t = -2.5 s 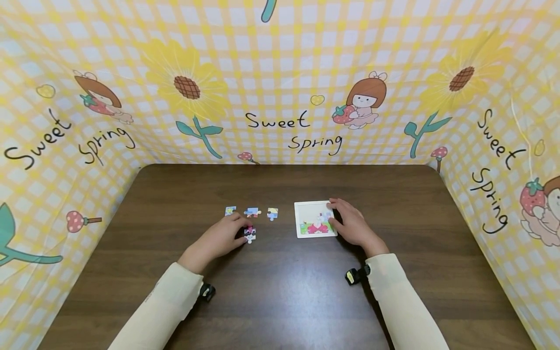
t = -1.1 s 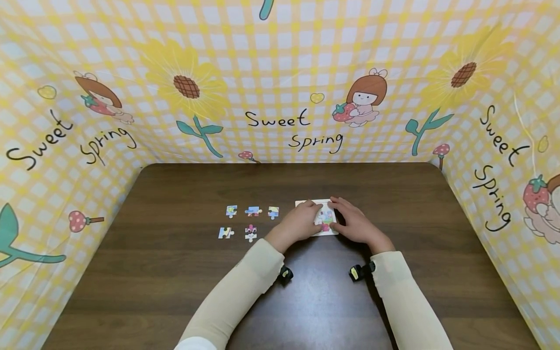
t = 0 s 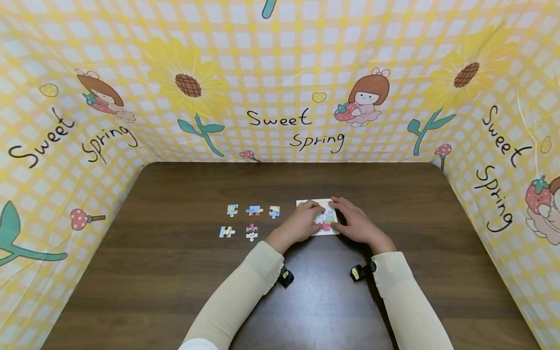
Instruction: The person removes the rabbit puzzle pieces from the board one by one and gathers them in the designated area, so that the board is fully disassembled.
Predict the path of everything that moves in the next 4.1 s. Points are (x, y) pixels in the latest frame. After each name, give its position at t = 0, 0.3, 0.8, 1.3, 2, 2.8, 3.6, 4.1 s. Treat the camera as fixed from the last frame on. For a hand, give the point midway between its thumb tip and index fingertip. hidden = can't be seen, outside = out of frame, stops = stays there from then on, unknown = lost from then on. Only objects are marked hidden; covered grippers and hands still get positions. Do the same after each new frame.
light blue puzzle piece: (327, 216) (327, 216) (327, 216) (327, 215) (326, 215) (323, 216) (290, 219) (277, 230)
left hand: (314, 216) (314, 217) (314, 216) (313, 213) (313, 213) (311, 211) (277, 216) (265, 226)

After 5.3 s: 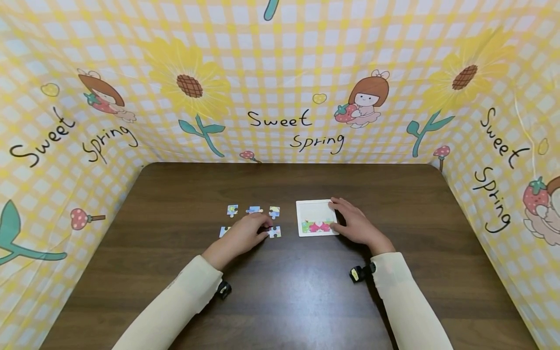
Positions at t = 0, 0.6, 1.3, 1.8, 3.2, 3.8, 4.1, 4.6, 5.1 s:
green and pink corner puzzle piece: (307, 227) (307, 227) (307, 227) (307, 226) (306, 226) (306, 226) (306, 226) (306, 226) (297, 222)
left hand: (262, 228) (272, 223) (297, 225) (300, 225) (298, 225) (297, 224) (297, 224) (296, 224) (287, 220)

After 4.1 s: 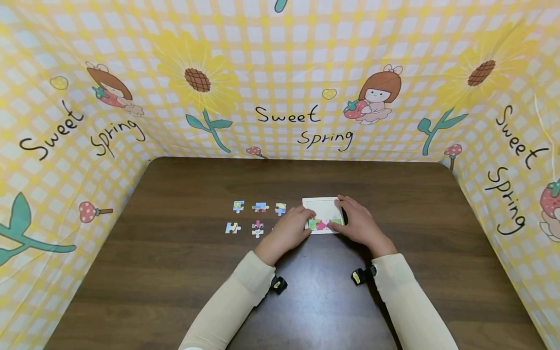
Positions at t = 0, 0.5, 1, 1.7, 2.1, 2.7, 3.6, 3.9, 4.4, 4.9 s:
green and pink corner puzzle piece: (312, 224) (312, 224) (303, 220) (267, 227) (245, 239) (227, 244) stops
left hand: (304, 222) (303, 221) (293, 217) (258, 225) (236, 236) (218, 242) (217, 244) (217, 244) (230, 237) (272, 226)

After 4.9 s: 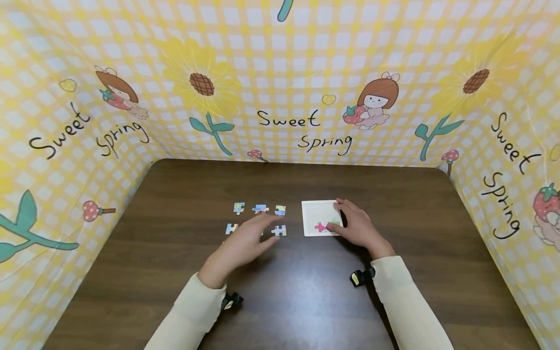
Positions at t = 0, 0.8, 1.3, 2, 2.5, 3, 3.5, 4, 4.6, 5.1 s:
left hand: (272, 227) (316, 216) (316, 221) (313, 225) stops

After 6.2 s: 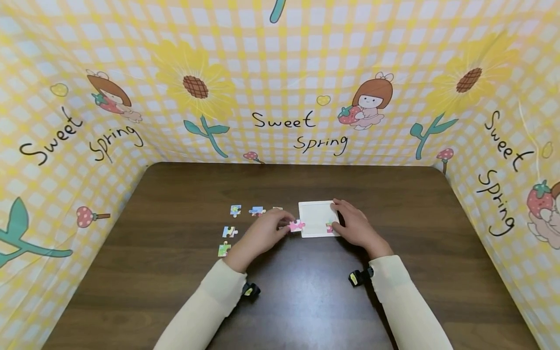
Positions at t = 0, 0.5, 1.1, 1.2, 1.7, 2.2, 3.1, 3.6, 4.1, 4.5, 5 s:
pink edge puzzle piece: (297, 226) (262, 242) (254, 250) (254, 250) (254, 251) (254, 251) hidden hidden (253, 251) stops
left hand: (283, 223) (249, 238) (241, 245) (242, 245) (242, 246) (242, 247) (269, 235) (304, 224) (323, 221) stops

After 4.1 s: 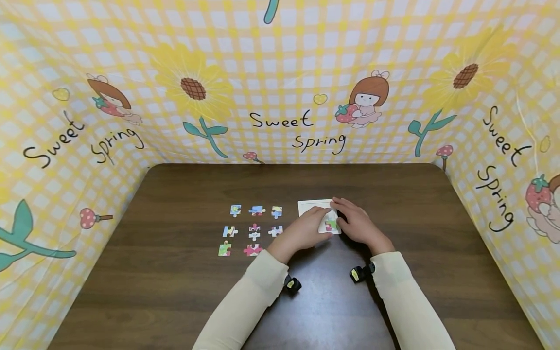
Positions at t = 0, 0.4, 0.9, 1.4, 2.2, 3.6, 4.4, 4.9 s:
green and pink corner puzzle piece: (332, 225) (332, 224) (333, 224) (332, 224) (332, 224) (331, 223) (331, 222) (309, 221)
left hand: (321, 220) (326, 222) (323, 223) (321, 223) (321, 221) (321, 221) (320, 220) (301, 220)

